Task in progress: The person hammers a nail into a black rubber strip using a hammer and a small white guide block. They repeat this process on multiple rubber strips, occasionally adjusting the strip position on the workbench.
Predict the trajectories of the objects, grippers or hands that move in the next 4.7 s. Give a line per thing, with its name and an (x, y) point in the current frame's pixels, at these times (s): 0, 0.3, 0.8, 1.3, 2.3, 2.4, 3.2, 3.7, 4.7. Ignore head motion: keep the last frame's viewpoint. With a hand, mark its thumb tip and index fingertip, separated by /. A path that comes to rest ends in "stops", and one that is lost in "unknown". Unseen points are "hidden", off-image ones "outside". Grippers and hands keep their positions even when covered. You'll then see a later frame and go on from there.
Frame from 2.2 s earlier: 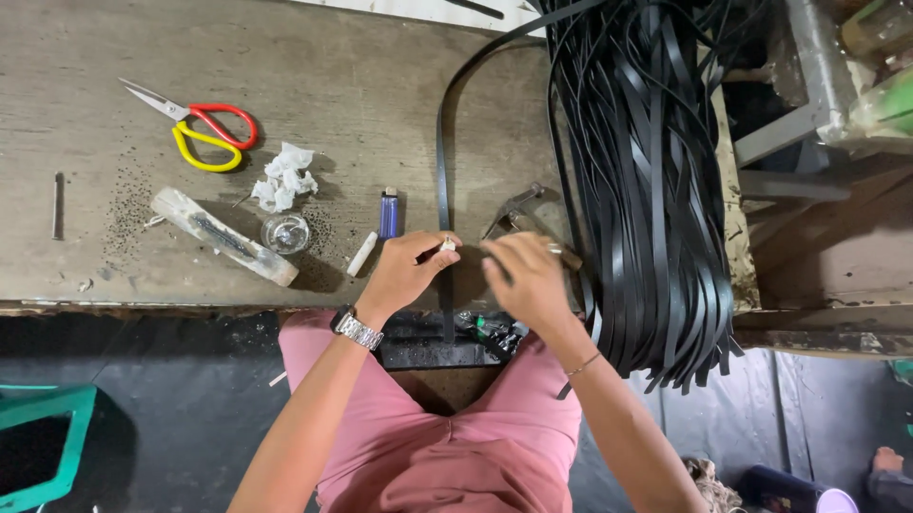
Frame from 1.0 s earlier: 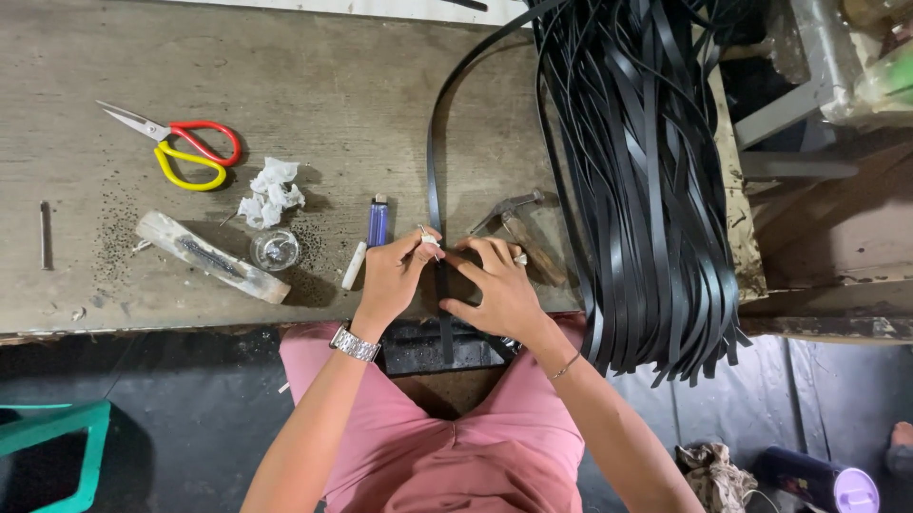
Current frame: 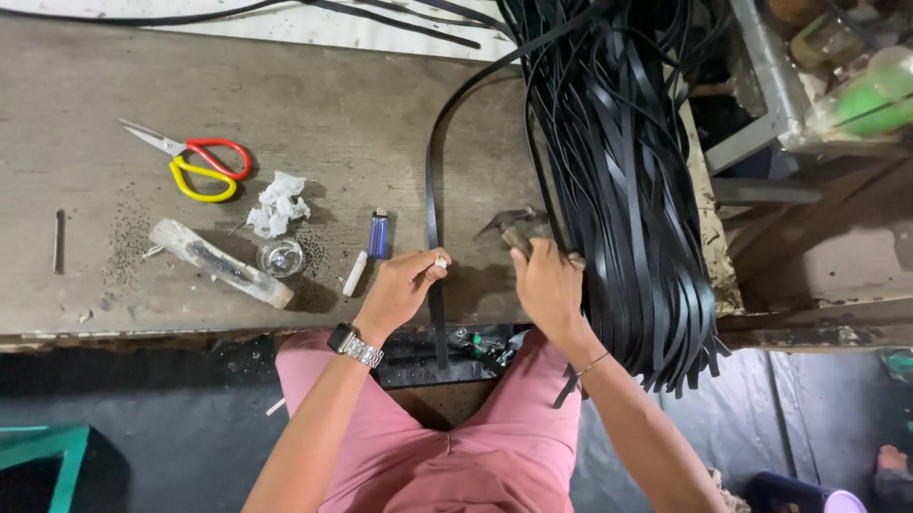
claw hammer with wooden handle: (521, 238) (500, 255) (507, 240) (500, 239) (490, 247) (471, 260) (514, 222) (521, 228) (521, 228)
metal punch with white wrapped grip: (441, 264) (437, 262) (434, 256) (434, 257) (440, 264) (441, 263) (440, 265) (413, 249) (419, 252)
left hand: (447, 268)/(449, 261) (439, 265)/(448, 256) (438, 264)/(444, 251) (438, 264)/(439, 248) (443, 269)/(447, 254) (444, 272)/(446, 263) (449, 272)/(446, 265) (415, 249)/(425, 257) (424, 250)/(432, 263)
right hand: (511, 254)/(532, 247) (491, 281)/(499, 265) (500, 258)/(519, 240) (495, 258)/(513, 240) (486, 273)/(497, 254) (472, 281)/(484, 262) (512, 240)/(528, 223) (431, 303)/(435, 265) (425, 318)/(432, 270)

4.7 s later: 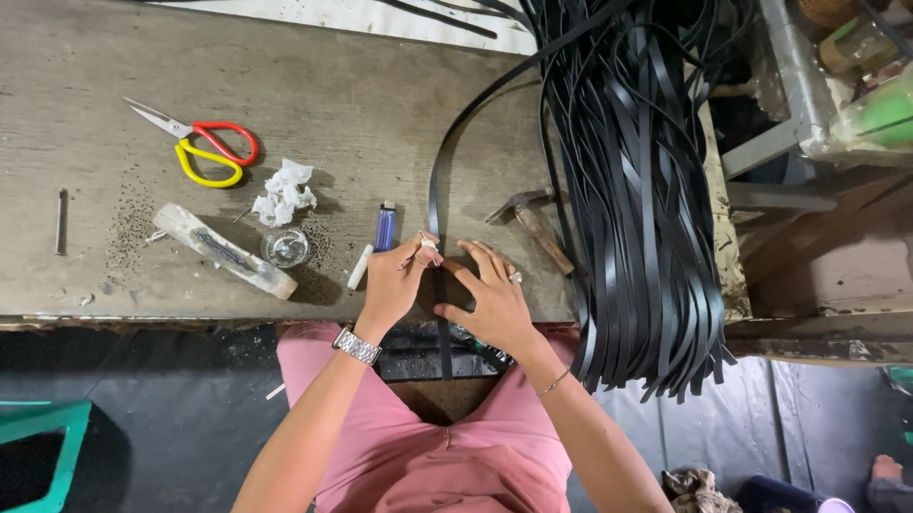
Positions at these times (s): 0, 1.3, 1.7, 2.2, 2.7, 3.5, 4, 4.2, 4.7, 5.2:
claw hammer with wooden handle: (534, 225) (487, 253) (522, 261) (531, 215) (525, 221) (525, 221) (527, 214) (520, 222) (528, 259) (528, 217)
metal punch with white wrapped grip: (429, 245) (444, 261) (448, 264) (444, 261) (414, 236) (432, 242) (440, 253) stops
left hand: (435, 243)/(443, 256) (446, 268)/(446, 267) (453, 269)/(448, 269) (451, 266)/(452, 256) (422, 238)/(432, 235) (438, 242)/(439, 262) (448, 258)/(449, 251) stops
right hand: (432, 312)/(441, 263) (493, 287)/(500, 266) (512, 296)/(520, 272) (527, 239)/(534, 212) (435, 301)/(440, 255) (436, 301)/(440, 257) (528, 242)/(543, 241) (517, 244)/(529, 249) (507, 288)/(519, 290) (523, 240)/(542, 230)

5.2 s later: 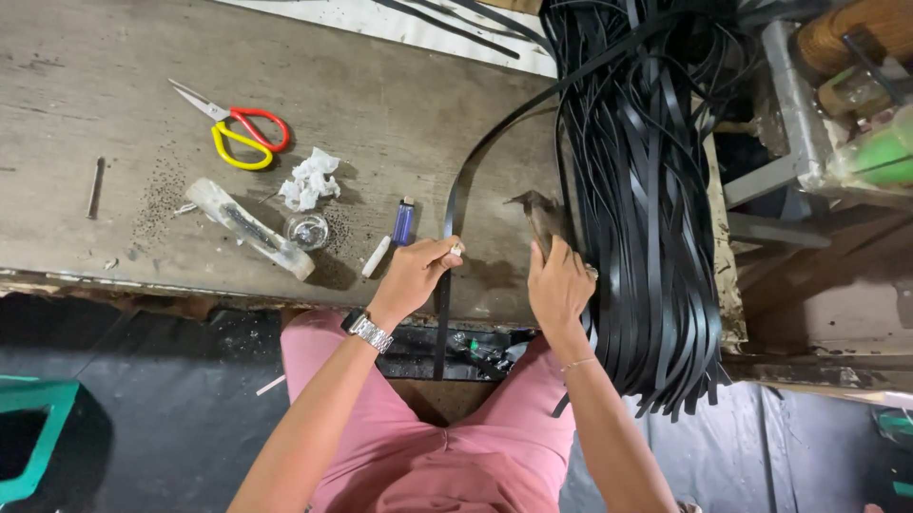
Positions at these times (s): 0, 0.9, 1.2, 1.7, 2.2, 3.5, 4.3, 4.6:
claw hammer with wooden handle: (541, 224) (543, 225) (543, 225) (543, 225) (543, 225) (543, 254) (534, 240) (534, 240)
metal punch with white wrapped grip: (456, 251) (431, 233) (443, 238) (444, 240) (445, 241) (461, 255) (445, 242) (400, 256)
long black rubber strip: (461, 172) (461, 190) (462, 189) (463, 191) (464, 192) (477, 181) (475, 178) (468, 190)
left hand: (462, 257)/(461, 249) (434, 229)/(440, 224) (449, 241)/(453, 235) (450, 241)/(454, 234) (450, 244)/(454, 241) (468, 262)/(461, 268) (449, 250)/(450, 247) (401, 256)/(412, 250)
right hand: (534, 246)/(552, 238) (441, 305)/(451, 252) (441, 304)/(452, 252) (440, 304)/(453, 254) (440, 304)/(455, 256) (520, 284)/(535, 294) (448, 307)/(480, 257) (441, 303)/(482, 258)

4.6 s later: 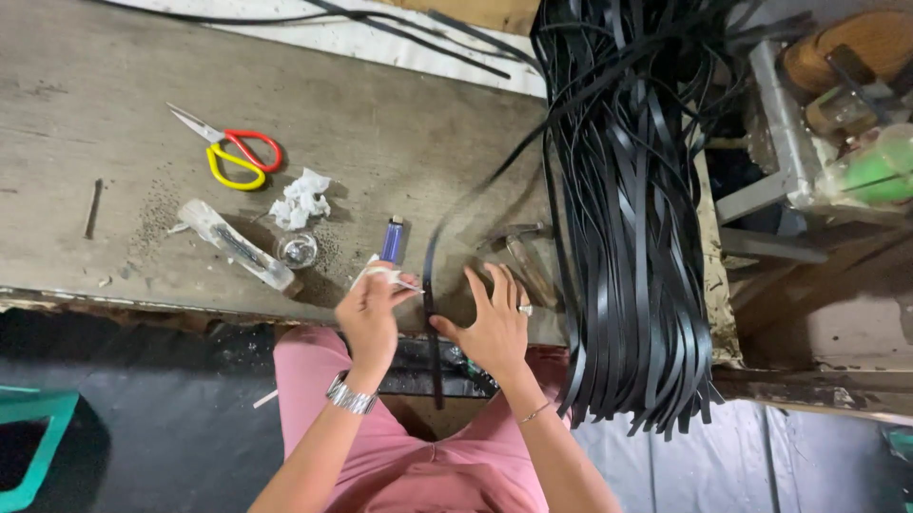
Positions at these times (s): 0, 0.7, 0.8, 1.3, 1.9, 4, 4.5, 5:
metal punch with white wrapped grip: (387, 275) (412, 363) (396, 355) (386, 368) (426, 375) (420, 253) (422, 260) (416, 264)
long black rubber strip: (454, 211) (431, 211) (427, 208) (444, 212) (448, 210) (461, 208) stops
left hand: (387, 275)/(399, 270) (415, 358)/(428, 363) (398, 350)/(412, 359) (386, 361)/(401, 368) (435, 375)/(435, 371) (422, 248)/(426, 244) (424, 255)/(429, 254) (418, 258)/(427, 265)
right hand: (428, 322)/(470, 277) (442, 323)/(463, 275) (417, 348)/(429, 295) (428, 350)/(430, 339) (449, 326)/(456, 295) (385, 52)/(409, 57) unknown

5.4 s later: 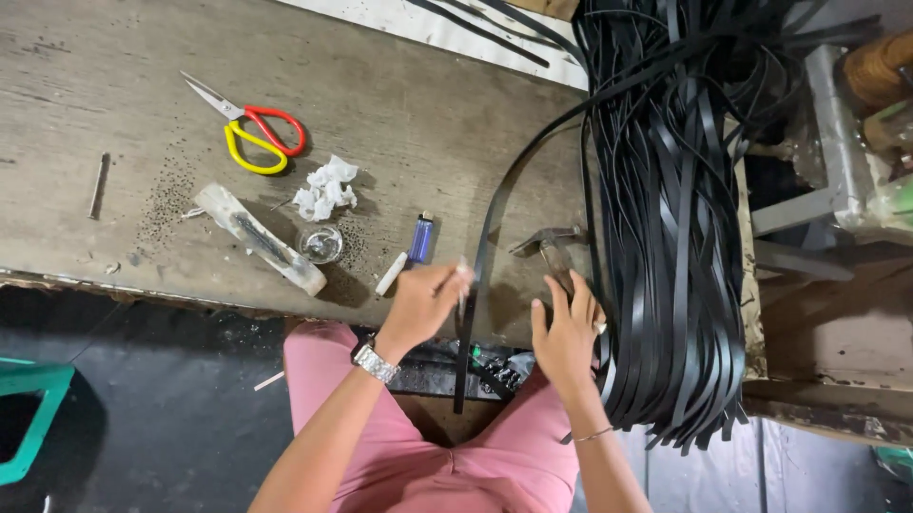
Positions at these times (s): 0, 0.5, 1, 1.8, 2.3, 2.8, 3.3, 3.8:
metal punch with white wrapped grip: (464, 274) (462, 272) hidden hidden (459, 265) (443, 258) (443, 261) (450, 257)
thin metal pin: (284, 204) (284, 204) (284, 204) (276, 189) (460, 233) (480, 288) stops
left hand: (465, 273)/(469, 274) (468, 273)/(464, 291) (457, 263)/(446, 292) (451, 268)/(435, 296) (458, 257)/(455, 281) (433, 250)/(451, 254) (428, 250)/(447, 253) (441, 250)/(455, 255)
right hand: (538, 303)/(549, 279) (539, 306)/(547, 285) (391, 247)/(385, 238) (300, 205)/(296, 197) (461, 246)/(461, 232) (489, 299)/(484, 294) stops

